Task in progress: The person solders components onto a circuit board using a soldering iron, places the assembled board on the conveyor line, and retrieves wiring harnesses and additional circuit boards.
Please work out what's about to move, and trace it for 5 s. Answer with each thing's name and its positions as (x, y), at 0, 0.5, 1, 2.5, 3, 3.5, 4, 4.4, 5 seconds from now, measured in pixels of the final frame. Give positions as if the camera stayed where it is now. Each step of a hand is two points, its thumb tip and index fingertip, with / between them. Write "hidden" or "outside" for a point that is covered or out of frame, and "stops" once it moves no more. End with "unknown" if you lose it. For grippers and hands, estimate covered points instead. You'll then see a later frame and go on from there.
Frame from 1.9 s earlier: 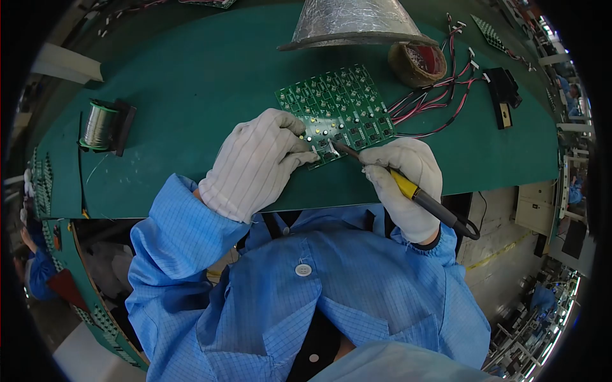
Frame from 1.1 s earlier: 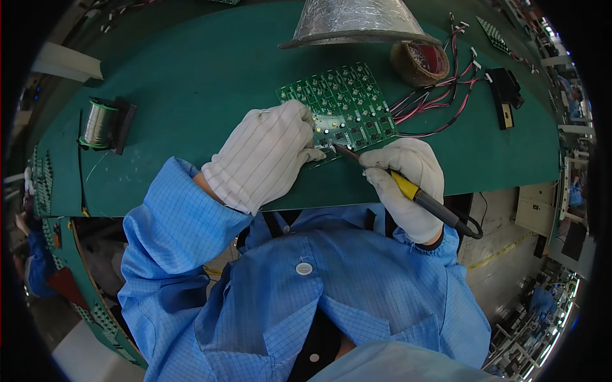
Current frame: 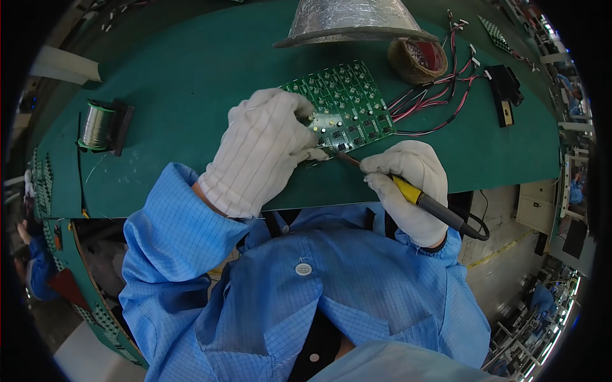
yellow and black soldering iron: (409, 191) (411, 195) (384, 187) (386, 196) (388, 199) (390, 197) (387, 200) (494, 178) (541, 117)
green circuit board with wiring harness: (336, 109) (336, 109) (336, 109) (336, 109) (336, 109) (336, 109) (336, 109) (343, 110) (403, 167)
thin piece of solder wire: hidden (299, 152) (305, 153) hidden hidden hidden hidden hidden (324, 130)
left hand: (316, 150)/(306, 136) (295, 169)/(284, 164) (305, 170)/(287, 163) (308, 163)/(298, 148) (306, 166)/(287, 148) (293, 159)/(276, 150) (294, 157)/(279, 146) (322, 171)/(333, 120) (318, 175)/(329, 153)
right hand: (372, 178)/(371, 170) (368, 182)/(369, 171) (346, 174)/(348, 166) (350, 184)/(349, 175) (352, 187)/(351, 178) (352, 184)/(352, 177) (352, 188)/(351, 179) (465, 153)/(465, 142) (536, 97)/(528, 100)

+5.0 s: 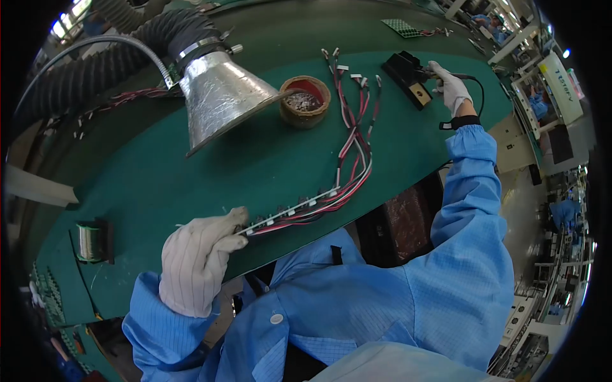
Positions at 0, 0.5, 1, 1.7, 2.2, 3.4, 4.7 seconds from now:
green circuit board with wiring harness: (287, 212) (251, 232) (274, 232) outside (296, 28) (313, 38) (313, 38)
green circuit board with wiring harness: (172, 76) (172, 76) (172, 76) (172, 76) (172, 76) outside (275, 276)
thin piece of solder wire: (226, 210) hidden hidden hidden hidden hidden (194, 218)
left hand: (234, 242)/(235, 224) (197, 196)/(223, 225) (212, 200)/(230, 234) (267, 170)/(270, 165) (264, 175)/(266, 170) (270, 190)/(273, 176) (219, 267)/(227, 238)
right hand: (436, 59)/(432, 67) (436, 92)/(424, 86) (335, 181)/(298, 133) outside (335, 23)/(321, 12) outside (303, 121)/(295, 89)

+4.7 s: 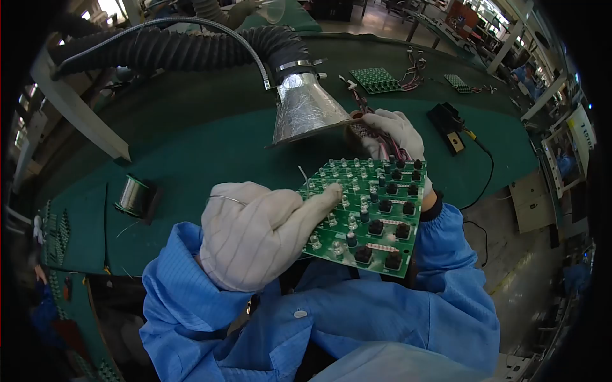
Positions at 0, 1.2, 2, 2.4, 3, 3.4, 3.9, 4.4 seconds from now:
green circuit board with wiring harness: (363, 212) (353, 175) (293, 199) (299, 208) (290, 211) (293, 233) (295, 226) (306, 216)
thin piece of solder wire: (302, 173) (311, 174) (251, 187) (255, 198) (250, 196) hidden hidden hidden
left hand: (304, 219)/(327, 190) (329, 204)/(317, 189) (282, 221)/(268, 201) (277, 230)/(270, 208) (278, 231)/(267, 204) (256, 188)/(270, 213) (254, 186)/(280, 199) (262, 182)/(259, 219)
right hand: (370, 141)/(371, 116) (409, 102)/(406, 93) (405, 171)/(385, 158) (377, 192)/(355, 165) (350, 195)/(332, 175) (340, 196)/(338, 182) (342, 190)/(336, 179) (347, 207)/(335, 200)

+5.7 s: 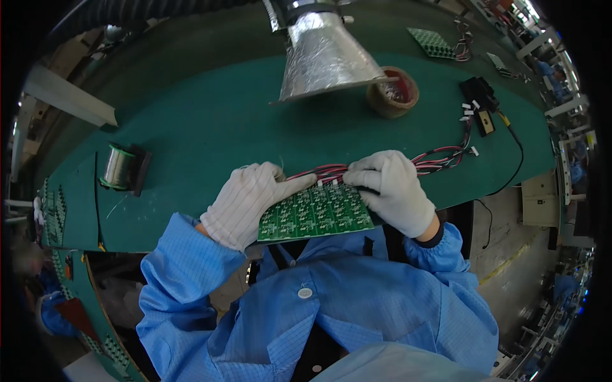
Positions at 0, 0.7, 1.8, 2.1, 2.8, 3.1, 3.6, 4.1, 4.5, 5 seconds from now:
green circuit board with wiring harness: (316, 210) (322, 205) (318, 219) (317, 216) (314, 218) (313, 221) (310, 201) (312, 156) (304, 160) (304, 155)
thin piece of solder wire: (282, 162) (259, 159) (255, 180) (229, 185) (241, 183) (247, 182) (260, 180) hidden hidden hidden
left hand: (278, 203)/(312, 176) (259, 196)/(274, 161) (263, 207)/(277, 184) (247, 211)/(251, 185) (293, 250)/(300, 216) (290, 252)/(300, 218) (294, 225)/(286, 197) (276, 143)/(268, 145) (266, 138)/(240, 107) (323, 197)/(304, 142)
right hand: (365, 190)/(350, 182) (358, 184)/(336, 177) (360, 191)/(345, 173) (360, 191)/(344, 174) unknown

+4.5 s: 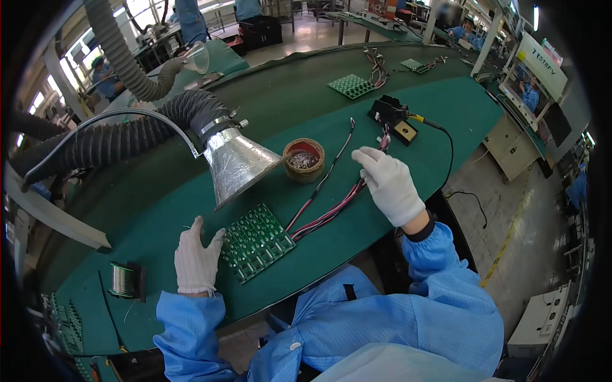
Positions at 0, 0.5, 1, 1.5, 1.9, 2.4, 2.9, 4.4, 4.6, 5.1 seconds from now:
yellow and black soldering iron: (417, 117) (417, 117) (417, 117) (415, 117) (436, 130) (340, 196) (323, 249) (347, 216) (346, 216) (341, 218)
green circuit board with wiring harness: (256, 243) (256, 238) (259, 241) (263, 232) (261, 231) (252, 226) stops
left hand: (222, 236)/(197, 218) (277, 265)/(248, 230) (279, 269)/(255, 235) (282, 262)/(263, 227) (281, 258)/(262, 226) (277, 273)/(269, 271) (313, 284)/(303, 273) (251, 240)/(240, 249) stops
right hand: (366, 174)/(356, 154) (330, 183)/(330, 160) (408, 136)/(401, 135) (421, 110)/(413, 111) (430, 119)/(430, 122) (316, 202)/(316, 191) (306, 257)/(299, 258) (317, 214)/(313, 209) stops

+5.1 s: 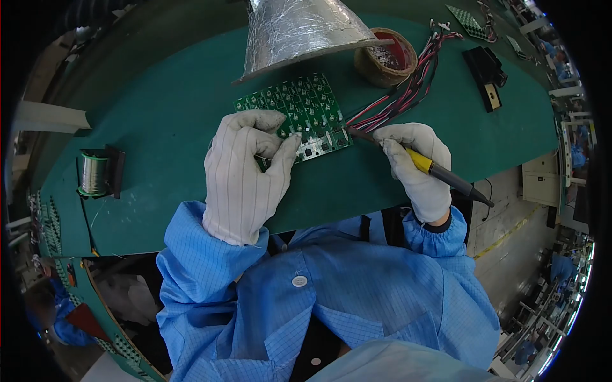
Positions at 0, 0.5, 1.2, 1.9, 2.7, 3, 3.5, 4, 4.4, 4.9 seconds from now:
yellow and black soldering iron: (420, 161) (419, 161) (422, 168) (421, 167) (426, 172) (430, 173) (400, 168) (403, 170) (406, 171) (407, 173)
thin piece of solder wire: hidden (222, 132) (231, 123) hidden hidden (224, 115) (223, 121) (227, 121) hidden hidden
left hand: (291, 141)/(270, 152) (301, 140)/(282, 143) (311, 140)/(288, 144) (315, 135)/(297, 140) (312, 135)/(290, 140) (300, 132)/(280, 138) (303, 134)/(285, 139) (308, 134)/(288, 139) (309, 135)/(288, 140) (314, 136)/(290, 140)
right hand: (388, 142)/(382, 131) (382, 145)/(381, 137) (385, 155)/(383, 146) (384, 153)/(383, 145) (389, 158)/(385, 150) (390, 158)/(386, 147) (362, 154)/(361, 145) unknown

